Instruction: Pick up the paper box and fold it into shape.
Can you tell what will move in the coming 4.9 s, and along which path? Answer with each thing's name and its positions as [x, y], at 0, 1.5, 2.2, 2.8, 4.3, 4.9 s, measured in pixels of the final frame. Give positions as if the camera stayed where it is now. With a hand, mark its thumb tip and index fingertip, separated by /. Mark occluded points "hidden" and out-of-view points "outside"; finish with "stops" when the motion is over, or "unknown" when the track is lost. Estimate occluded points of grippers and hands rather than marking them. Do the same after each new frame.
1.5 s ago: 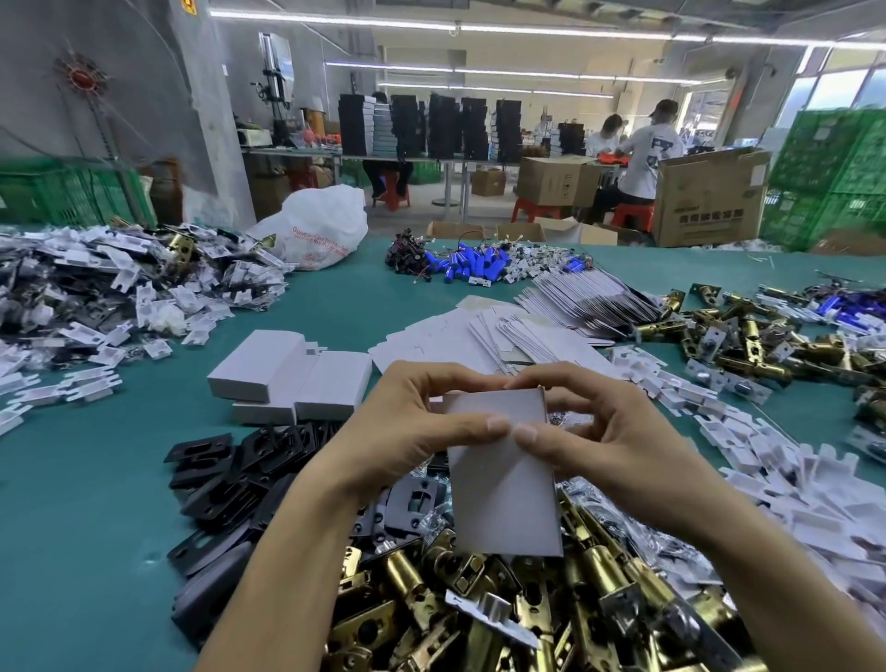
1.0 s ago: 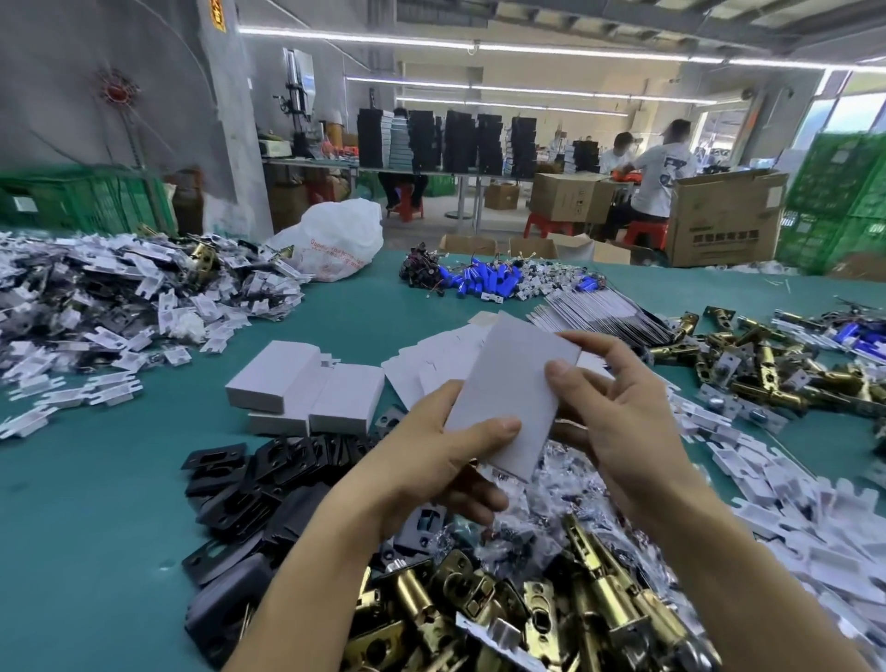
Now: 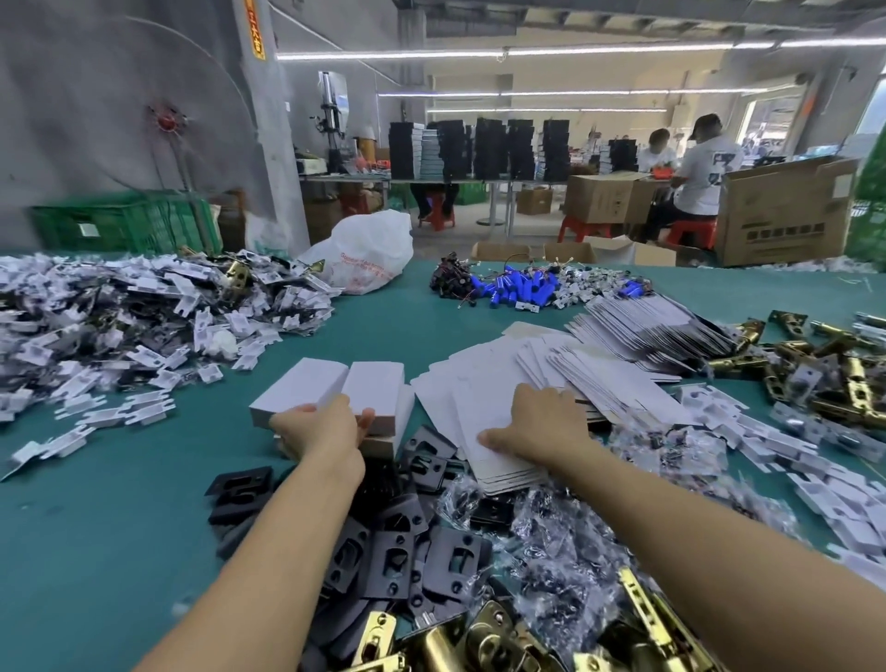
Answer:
white paper box: [490, 416] [495, 402] [499, 469] [516, 449] [578, 430] [599, 432]
left hand: [344, 403]/[322, 400] [485, 342]/[511, 370] [479, 353]/[564, 433] [534, 369]/[475, 349] [608, 477]/[569, 362] [613, 479]/[560, 350]
right hand: [479, 432]/[519, 411] [520, 402]/[525, 400] [513, 539]/[468, 420] [593, 492]/[507, 414] [577, 450]/[593, 424] [637, 420]/[647, 413]

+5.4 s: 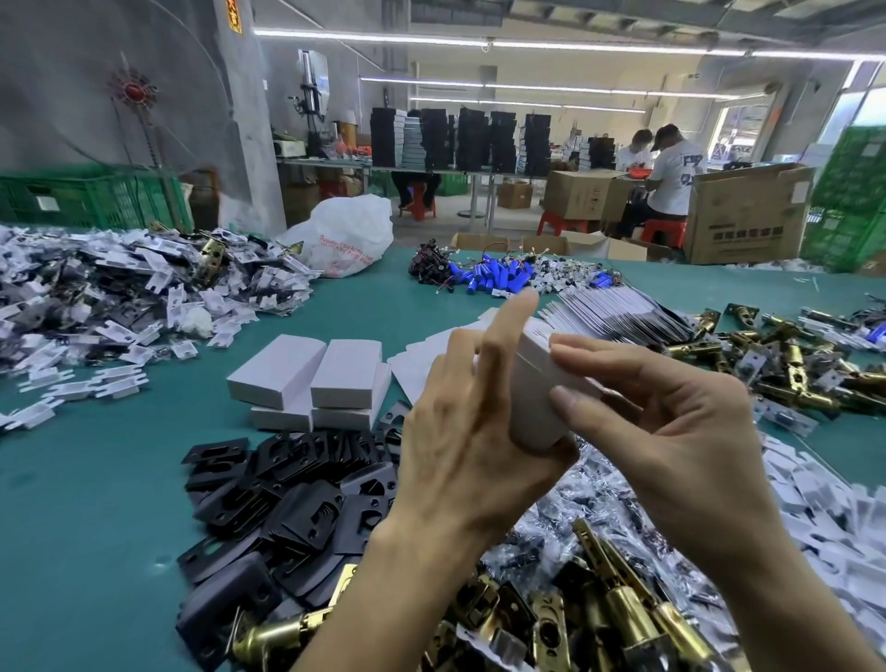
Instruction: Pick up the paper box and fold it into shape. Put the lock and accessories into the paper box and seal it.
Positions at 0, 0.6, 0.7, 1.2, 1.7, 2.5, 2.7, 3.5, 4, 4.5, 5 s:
white paper box: [540, 388] [542, 384] [556, 367] [483, 382] [416, 339] [341, 301] [317, 283] [452, 386] [464, 404] [402, 346] [400, 344]
brass door latch: hidden hidden hidden [417, 608] [417, 608] [410, 587] [408, 583] [568, 293] [500, 304] hidden hidden
left hand: [583, 414]/[531, 285] [586, 432]/[534, 326] [596, 440]/[531, 313] [475, 310]/[535, 353] [468, 328]/[440, 323] [372, 274]/[357, 283] [354, 275]/[346, 280] [467, 430]/[467, 404] [479, 445]/[505, 407] [412, 351]/[447, 324] [418, 349]/[438, 322]
right hand: [562, 404]/[556, 353] [543, 413]/[538, 370] [572, 389]/[588, 337] [520, 454]/[491, 403] [490, 491]/[482, 460] [384, 608]/[389, 557] [391, 572]/[420, 560] [549, 307]/[560, 278] [489, 307]/[499, 256] [468, 397]/[480, 410] [413, 547]/[414, 509]

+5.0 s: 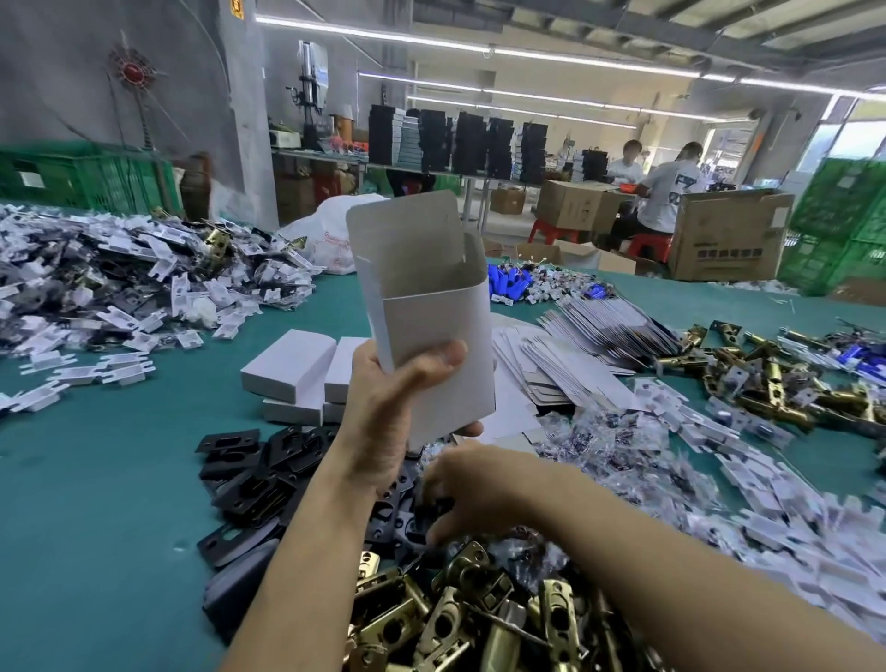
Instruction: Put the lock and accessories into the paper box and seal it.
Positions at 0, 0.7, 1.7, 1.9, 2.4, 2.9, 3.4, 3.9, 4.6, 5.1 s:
white paper box: [436, 346] [464, 350] [487, 368] [504, 355] [493, 361] [470, 353] [415, 338] [404, 333] [450, 375] [473, 386]
small white plastic piece: hidden hidden [595, 280] [563, 289] [530, 331] hidden hidden hidden hidden hidden
black strike plate: hidden hidden hidden hidden hidden hidden [438, 507] [430, 503] [539, 389] [570, 353]
left hand: [457, 353]/[469, 328] [494, 375]/[500, 336] [523, 418]/[512, 378] [530, 426]/[514, 376] [534, 413]/[512, 342] [522, 407]/[488, 358] [464, 360]/[423, 337] [440, 334]/[412, 326] [487, 386]/[453, 367] [500, 416]/[489, 384]
right hand: [426, 538]/[426, 503] [740, 480]/[737, 467] [584, 289]/[592, 271] [553, 291]/[577, 256] [533, 298]/[536, 315] [494, 293]/[496, 299] [502, 348]/[515, 371] [434, 532]/[443, 475] [559, 392]/[548, 380] [569, 385]/[564, 365]

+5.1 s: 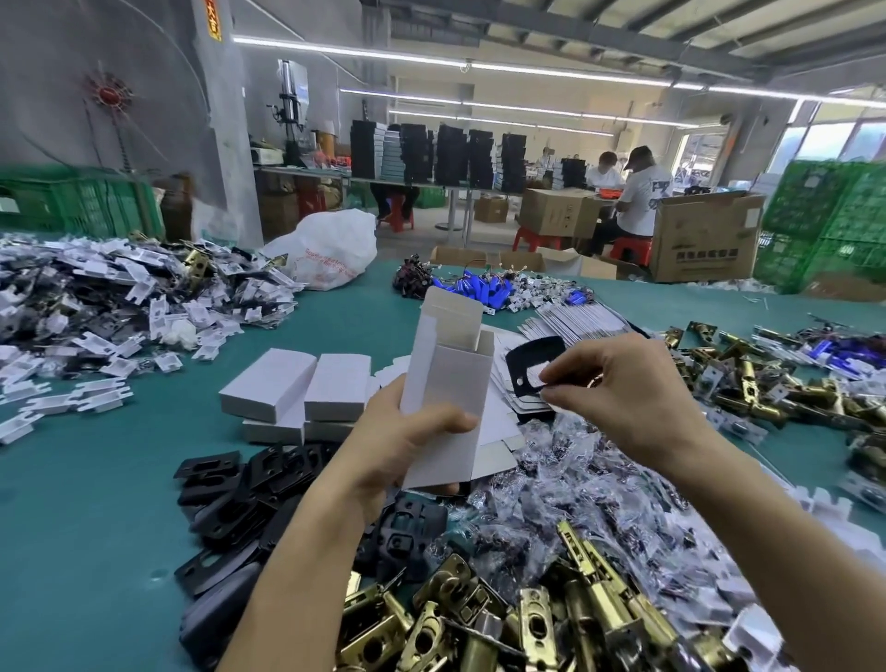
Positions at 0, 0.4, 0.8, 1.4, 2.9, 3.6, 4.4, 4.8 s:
white paper box: [447, 399] [434, 395] [474, 408] [464, 399] [471, 409] [474, 407] [545, 492] [537, 501]
black strike plate: [536, 364] [523, 399] [495, 345] hidden hidden hidden hidden hidden
left hand: [472, 428]/[464, 396] [464, 423]/[451, 386] [490, 469]/[495, 407] [486, 447]/[486, 394] [493, 468]/[496, 415] [498, 471]/[500, 416] [555, 454]/[535, 398] [541, 442]/[527, 436]
right hand: [540, 395]/[535, 375] [535, 398]/[536, 396] [495, 339]/[502, 324] [523, 316]/[529, 334] [520, 332]/[510, 296] [503, 380]/[479, 412] [576, 455]/[560, 415] [563, 455]/[572, 447]

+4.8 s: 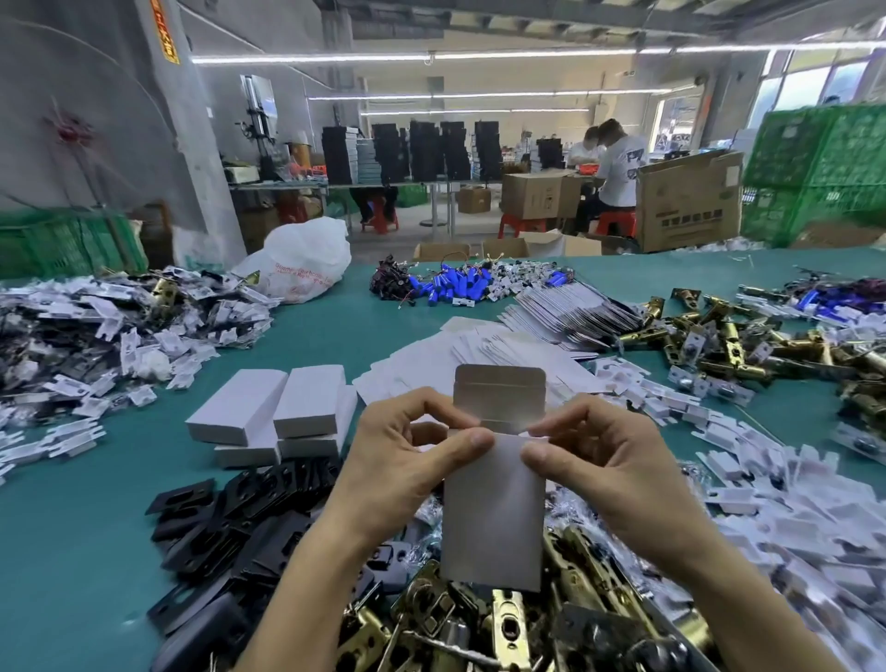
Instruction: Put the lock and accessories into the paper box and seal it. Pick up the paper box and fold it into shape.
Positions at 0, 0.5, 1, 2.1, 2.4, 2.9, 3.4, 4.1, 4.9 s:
white paper box: [494, 499] [489, 508] [492, 504] [483, 496] [472, 484] [482, 412] [305, 379] [285, 363] [277, 387]
white paper box: [454, 451] [454, 451] [454, 451] [454, 451] [454, 451] [454, 451] [454, 451] [430, 417] [386, 449]
left hand: [493, 437]/[480, 432] [491, 448]/[434, 417] [481, 413]/[482, 407] [494, 452]/[496, 417] [486, 408]/[491, 401] [513, 430]/[466, 401] [314, 374]/[301, 395] [302, 358]/[296, 371] [371, 356]/[451, 376]
right hand: [518, 447]/[528, 438] [506, 440]/[501, 438] [506, 427]/[515, 419] [504, 439]/[502, 425] [513, 427]/[509, 389] [515, 426]/[512, 379] [515, 447]/[511, 438] [449, 423]/[473, 408] [411, 501]/[413, 426]

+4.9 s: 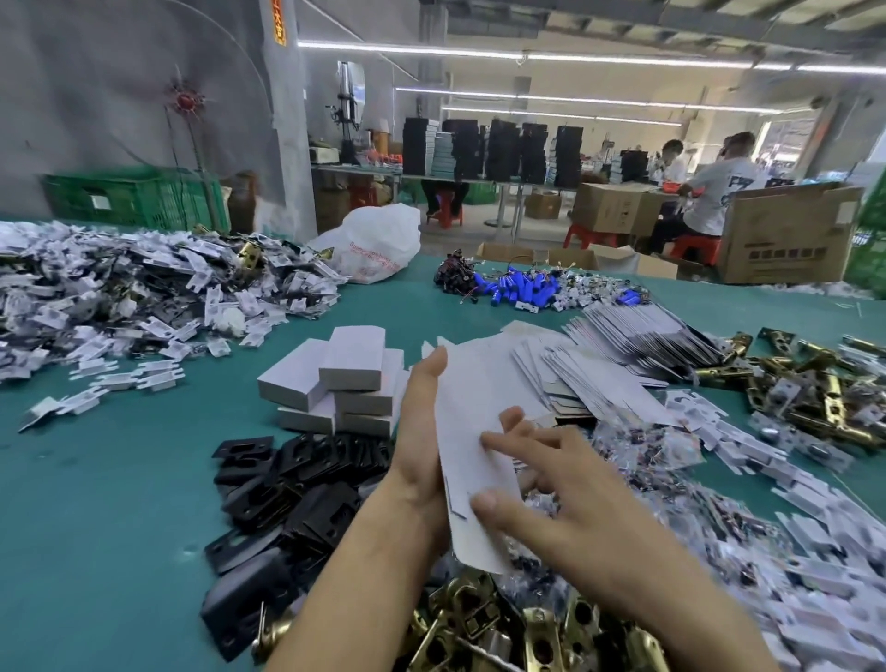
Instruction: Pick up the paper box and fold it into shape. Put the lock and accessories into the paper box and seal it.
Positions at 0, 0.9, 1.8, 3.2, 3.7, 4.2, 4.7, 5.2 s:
white paper box: [473, 443] [474, 433] [546, 415] [561, 433] [544, 419] [578, 370] [464, 390] [473, 369]
left hand: [448, 346]/[522, 380] [517, 385]/[438, 340] [566, 450]/[520, 357] [599, 449]/[546, 363] [569, 448]/[529, 364] [519, 348]/[533, 421] [484, 353]/[479, 367] [548, 394]/[453, 330]
right hand: [475, 499]/[479, 423] [554, 491]/[482, 443] [595, 405]/[586, 386] [557, 416]/[554, 366] [550, 440]/[546, 402] [623, 385]/[640, 372] [560, 468]/[550, 457] [580, 597]/[579, 538]

